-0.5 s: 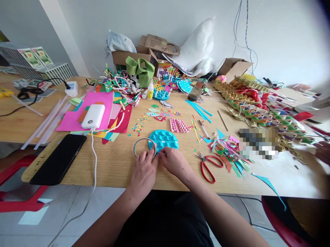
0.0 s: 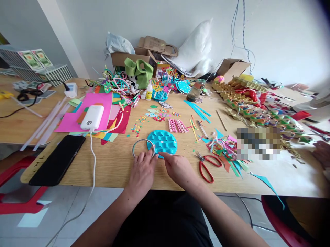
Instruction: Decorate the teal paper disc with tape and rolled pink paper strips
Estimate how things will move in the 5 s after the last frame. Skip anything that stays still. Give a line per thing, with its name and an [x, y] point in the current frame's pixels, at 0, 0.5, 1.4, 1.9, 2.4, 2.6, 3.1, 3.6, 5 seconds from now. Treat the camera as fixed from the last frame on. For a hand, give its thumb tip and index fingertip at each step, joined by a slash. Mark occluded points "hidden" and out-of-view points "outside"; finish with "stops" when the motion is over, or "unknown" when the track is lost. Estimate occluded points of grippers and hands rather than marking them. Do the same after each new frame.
teal woven paper disc: [162, 143] [162, 143] [163, 154] [161, 161] [164, 150] [164, 147] stops
white tape roll: [143, 150] [141, 150] [134, 166] [122, 187] [131, 168] [141, 162] [169, 161] [166, 159] [183, 157]
red-handled scissors: [207, 164] [207, 164] [207, 164] [207, 164] [207, 164] [207, 164] [207, 164] [207, 164] [209, 178]
left hand: [151, 164]/[159, 154] [148, 164]/[158, 153] [135, 162]/[119, 144] [135, 178]/[114, 156] [143, 168]/[127, 148] [155, 164]/[142, 141] [175, 169]/[167, 142] [172, 159]/[167, 157] [191, 153]/[186, 155]
right hand: [166, 160]/[159, 155] [167, 163]/[160, 154] [176, 150]/[172, 142] [177, 168]/[170, 152] [169, 164]/[173, 146] [169, 157]/[172, 145] [171, 153]/[170, 156] [188, 168]/[183, 158] [205, 183]/[195, 179]

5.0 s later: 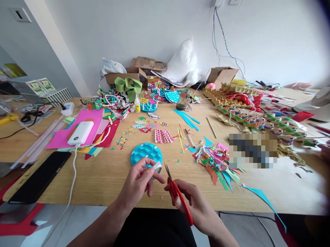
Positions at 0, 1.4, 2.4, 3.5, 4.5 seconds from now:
white tape roll: [152, 170] [150, 170] [150, 170] [134, 159] [135, 158]
red-handled scissors: [177, 192] [170, 193] [171, 192] [168, 186] hidden
right hand: [170, 198]/[166, 193] [160, 194]/[160, 194] [161, 193]/[162, 196] [165, 188]/[171, 189] [171, 168]/[167, 169]

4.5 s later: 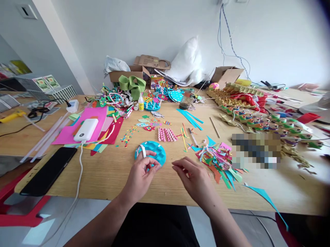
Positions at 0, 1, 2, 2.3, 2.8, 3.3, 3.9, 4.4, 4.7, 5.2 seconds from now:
white tape roll: [141, 155] [123, 154] [122, 153] [109, 151] [124, 162] [137, 181] [136, 180] [136, 181] [137, 180] [138, 175]
small white tape piece: hidden [166, 155] [162, 164] [160, 166] [159, 167] [158, 168] [157, 166] stops
left hand: [159, 164]/[159, 168] [144, 163]/[144, 149] [144, 167]/[133, 145] [119, 157]/[105, 142] [141, 171]/[152, 165] [151, 182]/[158, 172] [153, 181]/[157, 169] [153, 181]/[156, 170] [154, 181]/[157, 169] [155, 179]/[158, 167]
right hand: [177, 166]/[173, 167] [168, 151]/[169, 155] [163, 163]/[165, 168] [161, 166]/[162, 171] [160, 167]/[162, 172] [160, 168]/[161, 172] [159, 166]/[160, 171] stops

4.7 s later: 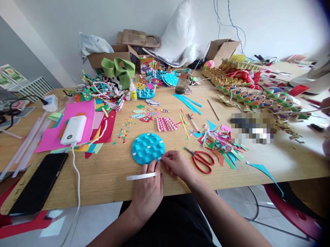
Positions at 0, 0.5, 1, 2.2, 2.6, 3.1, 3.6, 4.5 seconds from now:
white tape roll: [141, 176] [143, 171] [145, 171] [141, 172] [153, 174] [159, 197] [150, 184] [154, 184]
red-handled scissors: [201, 159] [201, 159] [201, 159] [201, 159] [201, 159] [201, 159] [201, 159] [193, 168]
left hand: [160, 175]/[161, 162] [160, 172]/[162, 159] [160, 172]/[162, 160] [163, 181]/[166, 177] [169, 194]/[172, 197] [167, 185]/[168, 174] [157, 175]/[155, 175] [160, 175]/[157, 170]
right hand: [162, 159]/[164, 163] [163, 160]/[163, 163] [161, 158]/[162, 162] [164, 172]/[158, 168] [167, 182]/[164, 186] [172, 184]/[167, 184] [186, 171]/[183, 156] [196, 170]/[194, 168]

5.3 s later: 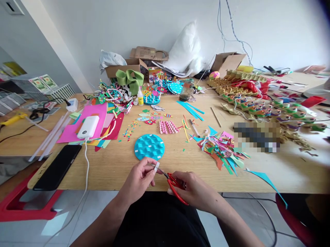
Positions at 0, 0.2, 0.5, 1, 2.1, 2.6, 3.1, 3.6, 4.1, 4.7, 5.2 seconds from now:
white tape roll: [153, 172] [154, 172] [154, 173] [154, 174] [154, 176] [151, 173] [153, 181] [153, 184] [149, 183] [141, 180] [141, 180]
red-handled scissors: [174, 184] [174, 184] [175, 185] [175, 186] [176, 186] [193, 163] [194, 161] [201, 164] stops
small white tape piece: hidden hidden hidden hidden hidden [153, 160] [157, 167] [159, 171] [154, 171] [142, 162] [144, 166]
left hand: [159, 169]/[158, 167] [159, 170]/[159, 167] [159, 172]/[159, 169] [160, 173]/[160, 170] [158, 176]/[158, 170] [155, 172]/[153, 163] [156, 176]/[158, 168] [156, 179]/[159, 171] [153, 179]/[155, 172] [142, 173]/[144, 164] [142, 174]/[145, 168]
right hand: [168, 189]/[176, 190] [169, 188]/[176, 190] [168, 190]/[177, 192] [170, 187]/[178, 193] [171, 188]/[176, 195] [193, 163]/[195, 163] [191, 158]/[190, 162] [164, 168]/[162, 171] [159, 168]/[157, 172] [156, 161]/[158, 166] [146, 163]/[147, 168]

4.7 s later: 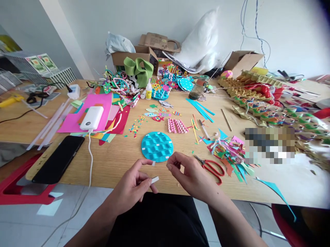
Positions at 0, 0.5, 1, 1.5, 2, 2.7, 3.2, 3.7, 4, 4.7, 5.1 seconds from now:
white tape roll: [151, 182] [151, 183] [151, 182] [111, 151] stops
small white tape piece: [154, 163] [156, 169] [157, 167] [165, 159] [157, 161] [157, 160] [156, 159] [156, 159] hidden hidden hidden
left hand: [154, 177]/[154, 165] [155, 178]/[156, 170] [153, 177]/[153, 167] [121, 154]/[122, 150] [151, 171]/[159, 168] [152, 173]/[158, 171] [151, 173]/[157, 173] [151, 173]/[157, 175] [152, 174]/[158, 174] stops
right hand: [170, 165]/[171, 170] [159, 166]/[159, 171] [161, 167]/[162, 173] [166, 158]/[167, 163] [160, 157]/[159, 162] [159, 157]/[158, 164] [158, 157]/[156, 163] [158, 156]/[156, 163] [157, 156]/[156, 163] [158, 155]/[156, 163] [160, 155]/[159, 164]

